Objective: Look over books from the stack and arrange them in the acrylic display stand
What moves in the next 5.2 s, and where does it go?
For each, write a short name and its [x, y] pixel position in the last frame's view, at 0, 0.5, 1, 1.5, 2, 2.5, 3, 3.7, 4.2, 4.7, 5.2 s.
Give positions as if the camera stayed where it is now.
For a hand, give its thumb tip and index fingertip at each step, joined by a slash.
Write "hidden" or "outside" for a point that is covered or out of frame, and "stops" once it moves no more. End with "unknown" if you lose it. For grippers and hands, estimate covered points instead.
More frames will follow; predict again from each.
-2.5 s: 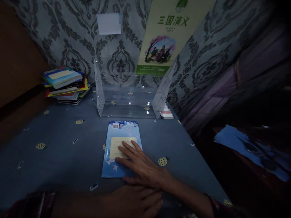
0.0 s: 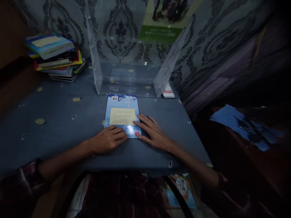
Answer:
left hand: [123, 139]/[127, 138] [102, 140]/[109, 138] [100, 139]/[110, 137] [106, 139]/[110, 140] [133, 116]/[136, 112] [137, 106]/[139, 100] [118, 102]/[122, 97] [115, 102]/[119, 98] [111, 104]/[113, 99] [119, 106]/[124, 102] [135, 104]/[137, 100]
right hand: [137, 136]/[133, 122] [119, 152]/[109, 139] [127, 157]/[124, 137] [133, 155]/[133, 137] [135, 155]/[133, 137] [138, 150]/[133, 135] [132, 106]/[130, 99] [133, 112]/[132, 103] [134, 129]/[132, 117] [134, 130]/[133, 118] [136, 128]/[134, 119]

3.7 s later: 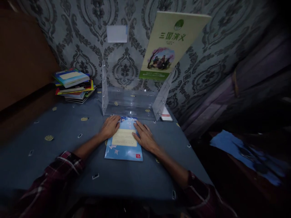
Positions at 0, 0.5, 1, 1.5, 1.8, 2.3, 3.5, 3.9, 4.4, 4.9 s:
left hand: [118, 122]/[121, 119] [114, 125]/[116, 120] [121, 127]/[126, 123] [136, 125]/[138, 121] [118, 122]/[121, 120] [115, 123]/[116, 117] [138, 164]/[144, 158] [134, 162]/[140, 159] [111, 147]/[110, 148] [112, 128]/[112, 121]
right hand: [133, 133]/[133, 124] [134, 150]/[133, 138] [134, 152]/[133, 139] [137, 150]/[135, 140] [128, 133]/[123, 124] [126, 125]/[123, 118] [135, 126]/[134, 117] [135, 133]/[133, 126] [127, 165]/[124, 147] [132, 142]/[132, 132]

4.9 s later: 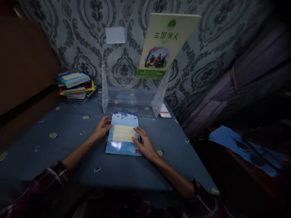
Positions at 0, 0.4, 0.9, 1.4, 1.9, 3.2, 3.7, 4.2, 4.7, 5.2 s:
blue illustrated fairy-tale book: [124, 133] [128, 123] [135, 115] [126, 136] stops
left hand: [113, 125]/[112, 119] [120, 117]/[120, 110] [119, 120]/[122, 115] [110, 140]/[122, 138] [112, 131]/[117, 128] [114, 127]/[117, 125] [133, 125]/[137, 122] [133, 138]/[142, 139] [136, 156]/[147, 160] [118, 142]/[123, 143]
right hand: [132, 138]/[132, 129] [139, 124]/[136, 119] [141, 121]/[139, 119] [136, 140]/[130, 137] [132, 133]/[124, 129] [135, 123]/[132, 117] [138, 119]/[134, 114] [136, 124]/[133, 115] [135, 125]/[133, 116] [128, 135]/[123, 126]

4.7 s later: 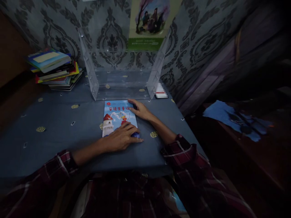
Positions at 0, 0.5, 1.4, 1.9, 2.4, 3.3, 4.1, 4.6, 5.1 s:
blue illustrated fairy-tale book: [120, 121] [120, 121] [108, 122] [108, 121] [108, 120] [108, 120] [118, 124] [114, 124] [115, 123]
left hand: [133, 139]/[143, 142] [112, 128]/[118, 129] [121, 125]/[120, 116] [125, 124]/[123, 119] [125, 122]/[122, 121] [125, 126]/[123, 120] [108, 129]/[106, 123] [118, 146]/[121, 138] [117, 142]/[120, 138]
right hand: [129, 109]/[126, 100] [123, 120]/[116, 111] [105, 160]/[100, 156] [138, 105]/[134, 106] [137, 108]/[132, 109] [133, 116]/[132, 120] [134, 110]/[131, 109] [133, 114]/[130, 111] [127, 125]/[123, 124]

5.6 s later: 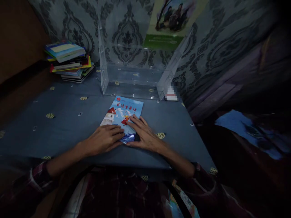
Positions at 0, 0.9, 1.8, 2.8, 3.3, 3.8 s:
blue illustrated fairy-tale book: [122, 119] [129, 117] stops
left hand: [123, 141]/[125, 136] [124, 136]/[123, 119] [124, 108]/[124, 101] [139, 137]/[149, 133] [138, 137]/[149, 133] [140, 135]/[144, 131]
right hand: [126, 145]/[124, 122] [133, 119]/[134, 109] [137, 105]/[137, 98] stops

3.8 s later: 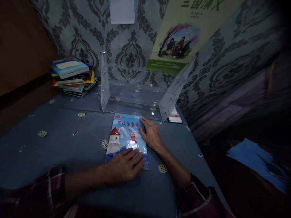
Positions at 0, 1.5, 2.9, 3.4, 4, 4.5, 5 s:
blue illustrated fairy-tale book: [127, 139] [127, 139] [129, 141] [127, 142] [127, 138] [116, 139] [111, 143]
left hand: [138, 166]/[143, 160] [137, 167]/[141, 160] [136, 163]/[138, 158] [138, 169]/[138, 160] [139, 174]/[146, 163] [132, 186]/[124, 177] [133, 154]/[130, 144]
right hand: [139, 126]/[138, 120] [140, 138]/[138, 129] [157, 162]/[145, 162] [148, 173]/[143, 173] [141, 127]/[139, 120] [141, 124]/[138, 121] [142, 136]/[138, 137]

